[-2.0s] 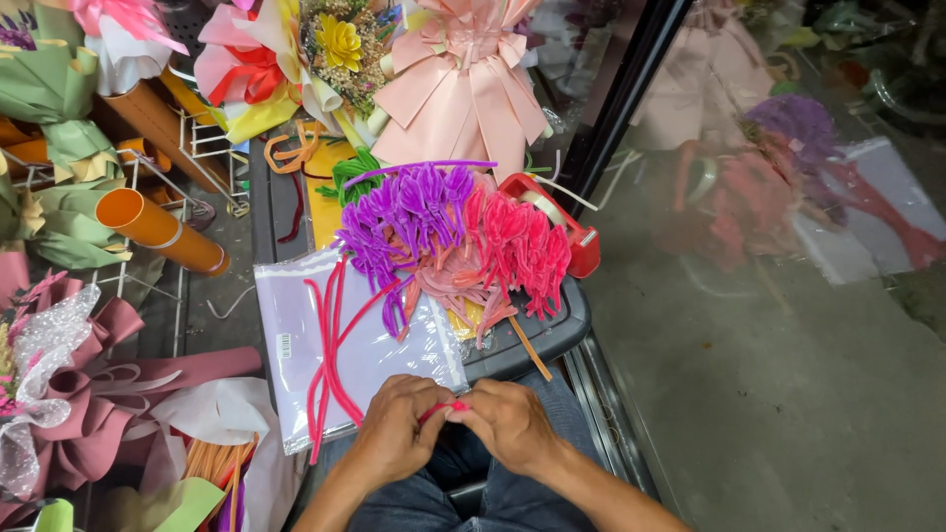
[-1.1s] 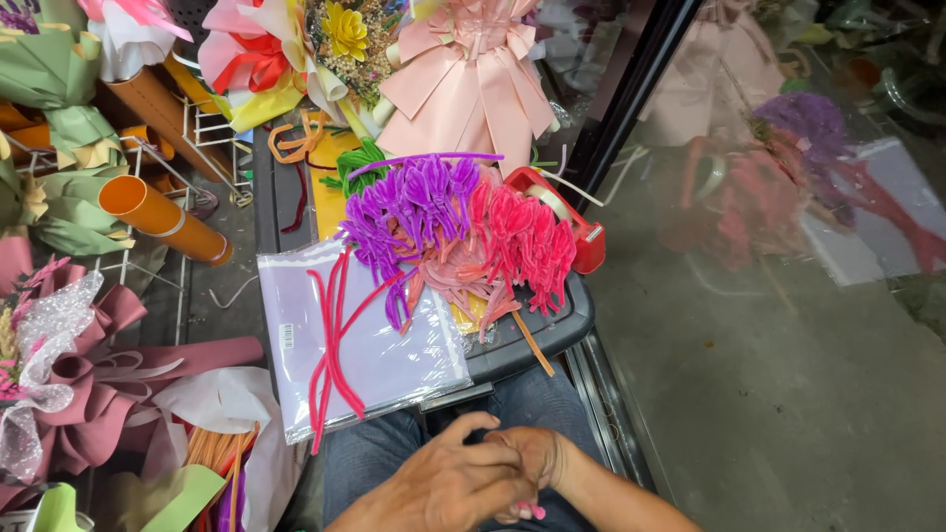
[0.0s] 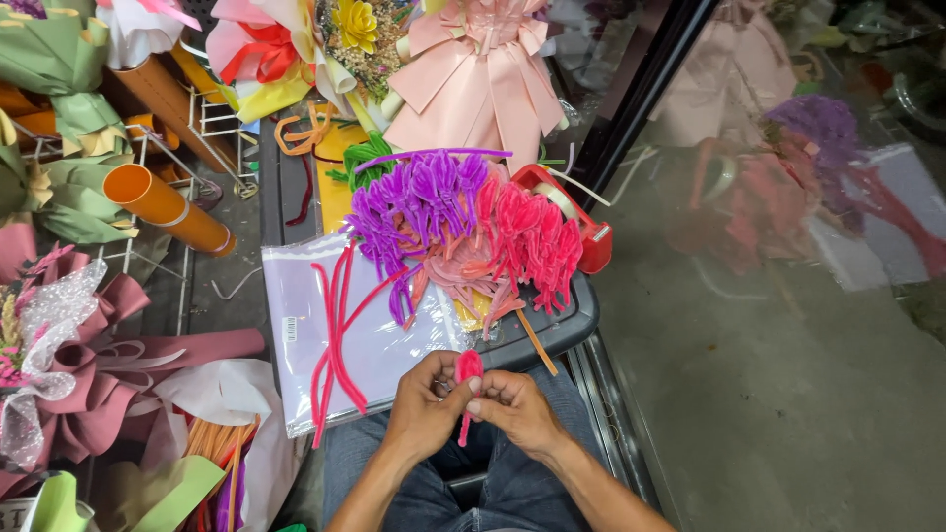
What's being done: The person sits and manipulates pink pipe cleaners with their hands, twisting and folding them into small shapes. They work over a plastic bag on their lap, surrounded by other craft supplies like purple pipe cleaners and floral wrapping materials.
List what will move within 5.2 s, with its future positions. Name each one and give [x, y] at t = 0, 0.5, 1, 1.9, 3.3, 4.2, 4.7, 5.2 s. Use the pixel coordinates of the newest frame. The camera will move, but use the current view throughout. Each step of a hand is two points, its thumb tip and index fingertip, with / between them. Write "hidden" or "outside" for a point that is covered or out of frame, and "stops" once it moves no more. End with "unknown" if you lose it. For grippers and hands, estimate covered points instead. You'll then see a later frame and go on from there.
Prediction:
folded pink pipe cleaner petal: [469, 378] [470, 384] [463, 384] [460, 398] [463, 395] [472, 390] [459, 402] [465, 407]
left hand: [477, 380]/[474, 369] [472, 369]/[476, 366] [478, 382]/[474, 375] [461, 364]/[455, 390] [469, 381]/[468, 373] [465, 371]/[469, 371] [461, 363]/[447, 382] [463, 364]/[456, 396]
right hand: [468, 403]/[464, 399] [470, 403]/[472, 398] [463, 407]/[461, 400] [459, 417]/[466, 416] [461, 416]/[465, 404] [471, 403]/[475, 397] [458, 421]/[460, 416] [467, 414]/[465, 411]

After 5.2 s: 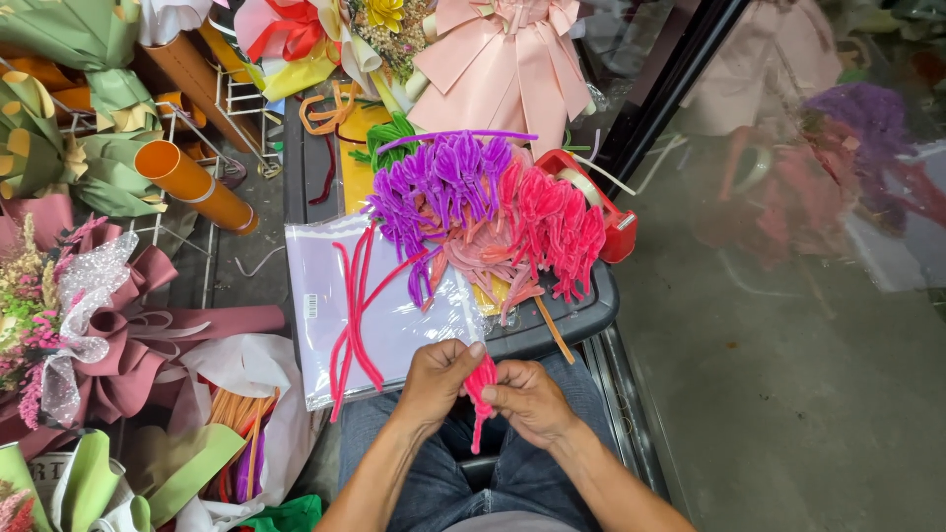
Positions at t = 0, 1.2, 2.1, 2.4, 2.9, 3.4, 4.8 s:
folded pink pipe cleaner petal: [480, 387] [469, 396] [483, 383] [484, 388] [492, 388] [489, 366] [493, 394]
left hand: [480, 345]/[472, 376] [479, 383]/[473, 393] [487, 396]/[482, 387] [486, 408]/[485, 396] [490, 419]/[498, 412] [492, 398]/[495, 402] [482, 352]/[506, 365]
right hand: [482, 394]/[480, 391] [488, 381]/[483, 383] [490, 373]/[498, 370] [496, 364]/[495, 374] [503, 367]/[500, 374] [489, 371]/[482, 381] [488, 378]/[483, 421]

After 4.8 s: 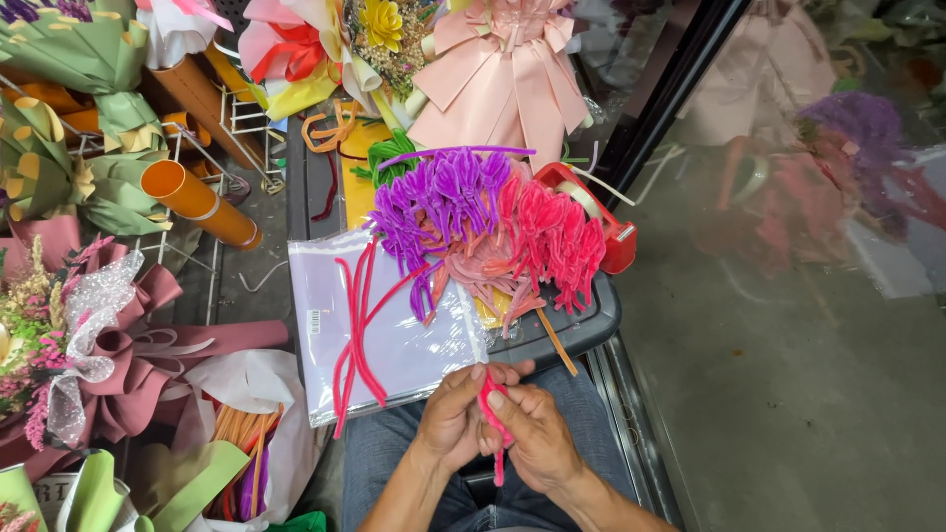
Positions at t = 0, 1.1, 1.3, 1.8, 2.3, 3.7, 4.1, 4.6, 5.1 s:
folded pink pipe cleaner petal: [495, 411] [490, 385] [495, 389] [495, 377] [497, 390] [494, 362] [488, 381] [489, 394] [488, 385]
left hand: [483, 368]/[508, 380] [478, 351]/[483, 382] [489, 359]/[494, 382] [493, 369]/[502, 366] [499, 385]/[496, 377] [496, 385]/[497, 375] [464, 352]/[497, 366] [477, 357]/[498, 371] [479, 347]/[494, 361]
right hand: [490, 394]/[485, 438] [491, 398]/[483, 408] [492, 403]/[489, 413] [499, 386]/[489, 376] [502, 373]/[503, 371] [493, 379]/[479, 375] [489, 394]/[472, 407] [491, 408]/[484, 430] [490, 407]/[478, 414]

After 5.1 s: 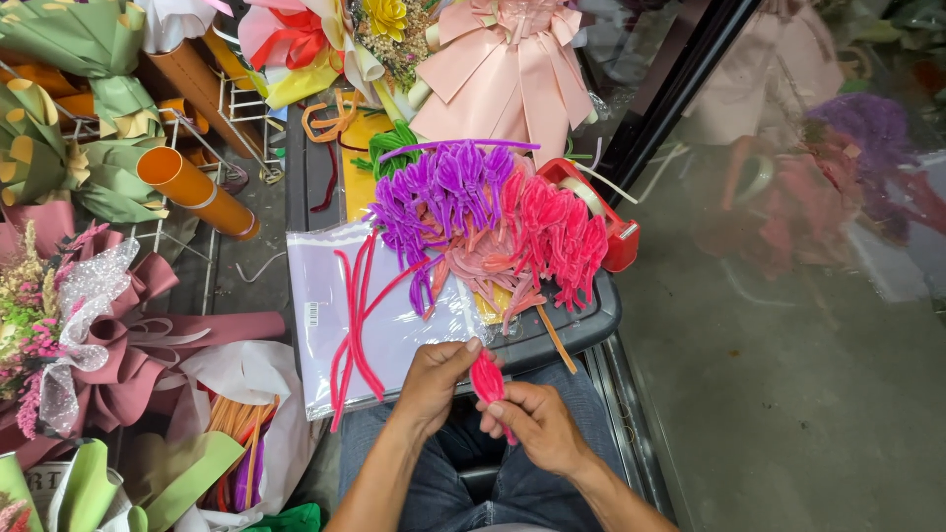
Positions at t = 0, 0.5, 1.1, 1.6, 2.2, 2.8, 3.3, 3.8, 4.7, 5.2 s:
folded pink pipe cleaner petal: [488, 381] [485, 380] [494, 395] [489, 390] [494, 391] [492, 385] [499, 363] [494, 373] stops
left hand: [479, 343]/[494, 358] [485, 342]/[473, 364] [480, 363]/[503, 378] [475, 348]/[494, 372] [490, 353]/[490, 374] [491, 360]/[486, 383] [494, 359]/[500, 364] [492, 359]/[495, 372] [490, 364]/[494, 370] [500, 385]/[500, 394]
right hand: [489, 404]/[477, 410] [492, 398]/[483, 413] [501, 420]/[488, 433] [489, 411]/[486, 438] [496, 408]/[486, 418] [491, 404]/[481, 410] [505, 380]/[490, 394] [505, 355]/[500, 362] [502, 351]/[497, 361] [511, 344]/[512, 359]

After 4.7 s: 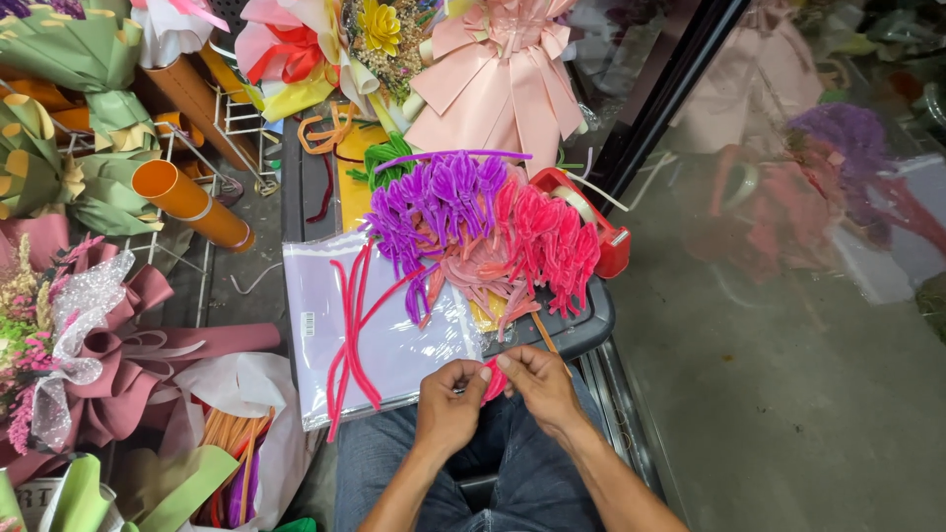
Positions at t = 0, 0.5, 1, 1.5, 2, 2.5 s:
left hand: [486, 370]/[490, 377] [496, 391]/[496, 400] [501, 404]/[503, 415] [495, 400]/[507, 406] [488, 395]/[498, 377] [463, 341]/[482, 346]
right hand: [498, 358]/[493, 368] [506, 351]/[508, 366] [510, 350]/[511, 369] [510, 346]/[504, 352] [491, 380]/[484, 390] [482, 403]/[472, 392]

